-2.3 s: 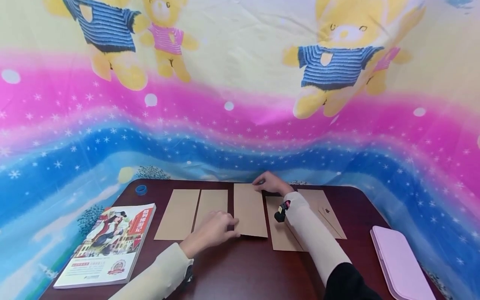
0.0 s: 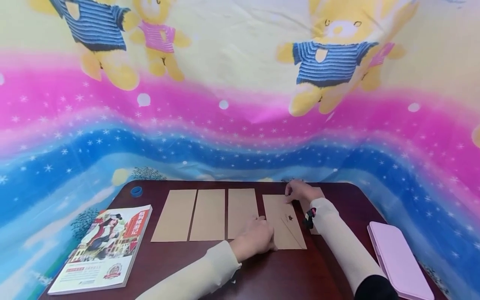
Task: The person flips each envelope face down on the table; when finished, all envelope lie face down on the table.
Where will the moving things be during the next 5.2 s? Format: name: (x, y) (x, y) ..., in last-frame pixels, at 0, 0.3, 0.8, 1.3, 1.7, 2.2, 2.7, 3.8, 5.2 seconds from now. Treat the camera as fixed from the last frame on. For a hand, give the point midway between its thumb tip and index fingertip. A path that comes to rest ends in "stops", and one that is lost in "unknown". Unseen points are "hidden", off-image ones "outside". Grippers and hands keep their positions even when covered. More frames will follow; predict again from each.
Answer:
left hand: (275, 249) (276, 249) (276, 248) (275, 248) (276, 250) (276, 248) (277, 244) (281, 241) (280, 235)
right hand: (288, 200) (287, 199) (291, 195) (290, 197) (290, 197) (291, 195) (289, 189) (279, 184) (276, 183)

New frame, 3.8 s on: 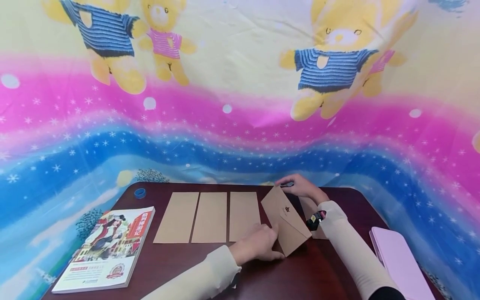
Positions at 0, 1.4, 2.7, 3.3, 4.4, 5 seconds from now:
left hand: (282, 244) (281, 238) (293, 231) (295, 232) (290, 228) (284, 225)
right hand: (280, 188) (278, 186) (279, 185) (279, 195) (280, 198) (284, 193)

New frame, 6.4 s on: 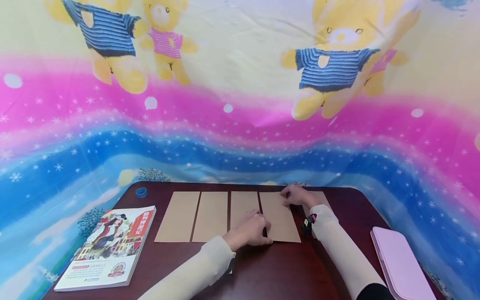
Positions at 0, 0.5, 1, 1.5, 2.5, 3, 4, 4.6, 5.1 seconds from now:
brown paper envelope: (320, 214) (320, 214) (320, 214) (322, 216) (321, 217) (322, 217) (322, 215) (316, 212) (308, 211)
left hand: (273, 240) (275, 243) (313, 236) (317, 243) (317, 242) (315, 243) (313, 240) (318, 233) (314, 232)
right hand: (284, 200) (288, 198) (319, 193) (320, 197) (329, 195) (330, 196) (328, 189) (317, 183) (308, 182)

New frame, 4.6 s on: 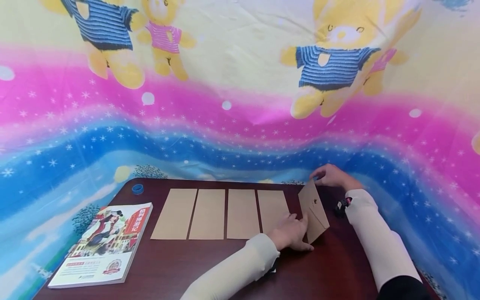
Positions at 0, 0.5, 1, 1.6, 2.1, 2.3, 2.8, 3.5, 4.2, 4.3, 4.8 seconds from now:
left hand: (315, 231) (311, 231) (313, 223) (324, 221) (327, 223) (327, 223) (327, 223) (325, 218) (312, 220) (311, 221) (310, 224)
right hand: (315, 182) (305, 181) (306, 179) (305, 179) (308, 182) (306, 184) (304, 193) (309, 191) (313, 186) (313, 185) (315, 183)

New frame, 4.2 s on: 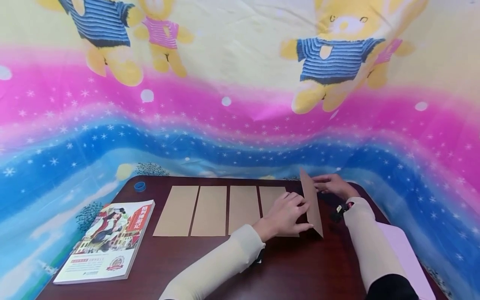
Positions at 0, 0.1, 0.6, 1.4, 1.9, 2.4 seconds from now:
left hand: (314, 216) (313, 217) (312, 221) (313, 228) (308, 233) (308, 235)

